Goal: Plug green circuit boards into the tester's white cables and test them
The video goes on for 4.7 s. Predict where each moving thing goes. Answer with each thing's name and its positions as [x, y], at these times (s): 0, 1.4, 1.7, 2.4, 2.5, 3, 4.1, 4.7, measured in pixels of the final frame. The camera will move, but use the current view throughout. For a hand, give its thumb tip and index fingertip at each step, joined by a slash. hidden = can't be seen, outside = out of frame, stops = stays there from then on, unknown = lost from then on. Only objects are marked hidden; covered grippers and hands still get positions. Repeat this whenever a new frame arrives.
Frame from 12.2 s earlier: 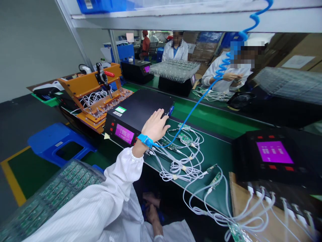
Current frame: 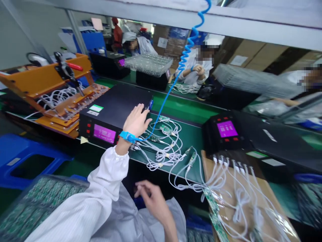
white tester cables: [164, 151] [166, 157] [173, 152] [162, 152] [162, 152] [166, 154] [170, 156] [159, 156]
green circuit board: [154, 138] [166, 131] [194, 119] [168, 124] [166, 123] [173, 123] [201, 115] hidden
green circuit board: [166, 130] [166, 130] [166, 130] [159, 126] [160, 124] [167, 126] [198, 116] hidden
left hand: [150, 119]/[149, 111] [167, 125]/[165, 133] [172, 129]/[169, 136] [163, 130]/[162, 126] [164, 129]/[162, 126] [175, 122]/[169, 131] [178, 127]/[178, 133] [164, 128]/[161, 124]

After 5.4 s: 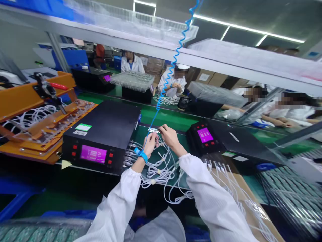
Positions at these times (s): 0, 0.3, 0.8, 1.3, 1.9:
left hand: [156, 129]/[157, 138] [159, 134]/[160, 140] [163, 132]/[163, 137] [153, 140]/[149, 135] [154, 128]/[155, 132]
right hand: [160, 132]/[157, 131] [168, 122]/[168, 124] [162, 121]/[165, 125] [159, 126]/[159, 126] [157, 130]/[156, 129]

